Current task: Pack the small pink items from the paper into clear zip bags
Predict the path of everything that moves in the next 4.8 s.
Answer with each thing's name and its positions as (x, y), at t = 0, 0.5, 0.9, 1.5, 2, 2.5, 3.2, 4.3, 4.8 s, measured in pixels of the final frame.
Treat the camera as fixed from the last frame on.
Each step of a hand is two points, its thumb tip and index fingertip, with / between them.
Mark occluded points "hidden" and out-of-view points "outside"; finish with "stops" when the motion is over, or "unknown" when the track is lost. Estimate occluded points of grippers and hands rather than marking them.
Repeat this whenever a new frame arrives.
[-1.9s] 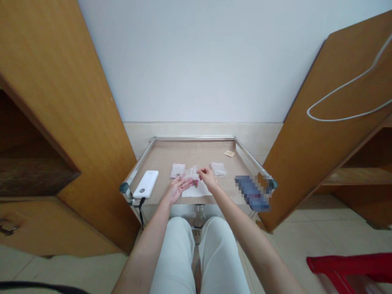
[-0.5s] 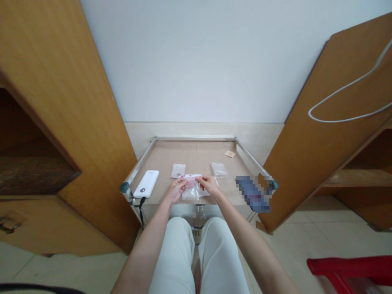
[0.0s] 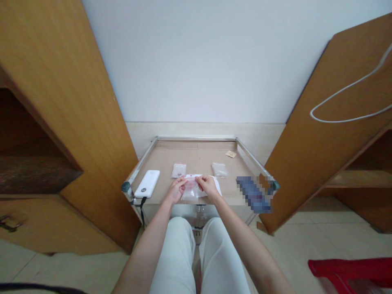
clear zip bag: (191, 189) (192, 191) (192, 191) (192, 182) (195, 176) (205, 173) (218, 168) stops
left hand: (188, 180)/(186, 181) (190, 181)/(190, 182) (191, 182)/(191, 183) (191, 182)/(190, 182) (188, 178)/(189, 178) (187, 177)/(191, 178) (185, 177)/(188, 179) (184, 177)/(183, 178) (168, 164)/(170, 165)
right hand: (196, 177)/(199, 186) (192, 180)/(192, 183) (194, 180)/(195, 185) (198, 173)/(197, 172) (200, 176)/(198, 173) unknown

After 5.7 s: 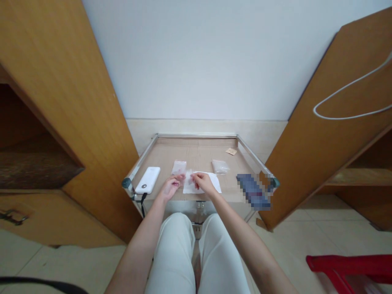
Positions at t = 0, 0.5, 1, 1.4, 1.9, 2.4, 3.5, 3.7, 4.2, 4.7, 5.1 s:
left hand: (179, 183)/(180, 178) (181, 178)/(183, 176) (183, 179)/(183, 177) (184, 179)/(183, 180) (182, 179)/(180, 181) (183, 179)/(181, 179) (182, 181)/(183, 175) (182, 181)/(185, 173) (181, 180)/(181, 170) (180, 179)/(180, 171) (180, 179)/(179, 172)
right hand: (193, 174)/(193, 181) (186, 177)/(182, 177) (183, 179)/(184, 178) (185, 179)/(186, 180) (186, 174)/(186, 173) (188, 177)/(186, 178) (181, 176)/(183, 178) (183, 179)/(186, 181) (184, 180)/(182, 179) (191, 171)/(189, 174) (203, 165)/(200, 166)

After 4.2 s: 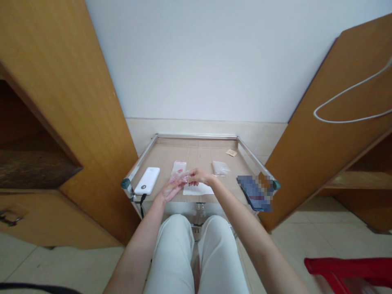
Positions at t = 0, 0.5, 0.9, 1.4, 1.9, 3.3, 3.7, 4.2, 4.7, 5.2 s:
clear zip bag: (180, 178) (179, 178) (179, 177) (179, 177) (183, 175) (193, 175) (193, 176) (191, 175) (187, 176) (184, 176)
left hand: (182, 181)/(182, 170) (181, 180)/(180, 171) (181, 180)/(180, 173) (181, 180)/(180, 171) (186, 178)/(185, 171) (197, 179)/(195, 171) (197, 178)/(196, 171) (194, 177)/(192, 170) (188, 178)/(187, 171) (186, 178)/(184, 170)
right hand: (185, 181)/(182, 180) (191, 172)/(190, 175) (204, 166)/(201, 167) (206, 169)/(202, 168) (208, 170)/(202, 168) (209, 170)/(201, 168) (210, 170)/(202, 168) (210, 170)/(202, 168) (207, 170)/(200, 169) (200, 169)/(198, 172)

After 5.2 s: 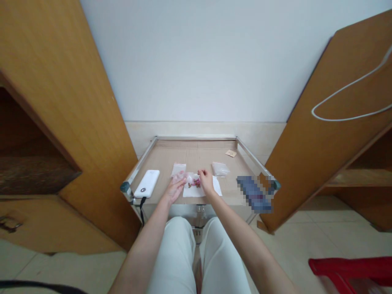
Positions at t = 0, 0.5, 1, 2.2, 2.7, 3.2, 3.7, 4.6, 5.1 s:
clear zip bag: (183, 178) (186, 175) (188, 174) (190, 190) (190, 191) (189, 192) (189, 192) (190, 187) (189, 187)
left hand: (185, 180)/(184, 172) (182, 177)/(183, 171) (182, 178)/(184, 173) (186, 180)/(185, 179) (187, 181)/(188, 180) (188, 181)/(188, 181) (187, 181)/(187, 181) (185, 178)/(187, 177) (184, 178)/(185, 177)
right hand: (199, 170)/(198, 173) (193, 175)/(194, 178) (196, 172)/(196, 173) (193, 178)/(198, 186) (191, 180)/(193, 185) (189, 181)/(189, 183) (188, 181)/(188, 183) (195, 176)/(197, 183) (194, 176)/(195, 183)

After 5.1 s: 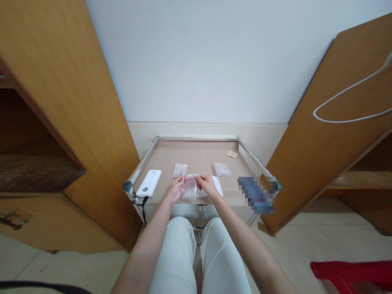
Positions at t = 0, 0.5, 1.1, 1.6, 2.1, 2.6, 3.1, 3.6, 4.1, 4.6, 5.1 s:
clear zip bag: (190, 187) (194, 172) (194, 171) (220, 165) (220, 168) stops
right hand: (195, 176)/(196, 183) (201, 165)/(200, 170) (199, 173)/(197, 170) (223, 158)/(224, 157) (222, 165)/(225, 164) (225, 163)/(226, 160) (216, 169)/(213, 173) (212, 174)/(209, 178) stops

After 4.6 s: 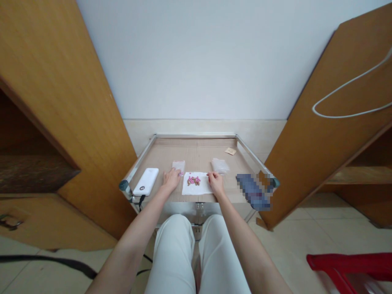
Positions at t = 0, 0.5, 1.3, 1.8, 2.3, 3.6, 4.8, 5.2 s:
clear zip bag: (178, 167) (179, 169) (179, 173) (178, 172) (178, 174) (179, 181) (176, 179) (176, 176)
left hand: (181, 176)/(183, 174) (180, 173)/(182, 173) (174, 174)/(174, 170) (176, 178)/(174, 171) (176, 179)/(174, 172) (179, 177)/(179, 178) (177, 176)/(177, 178) (177, 177)/(174, 180)
right hand: (209, 173)/(207, 177) (209, 173)/(208, 177) (209, 173)/(207, 177) (205, 170)/(204, 176) (185, 177)/(183, 176) (179, 181)/(178, 179) (178, 178)/(177, 177) (183, 172)/(184, 171)

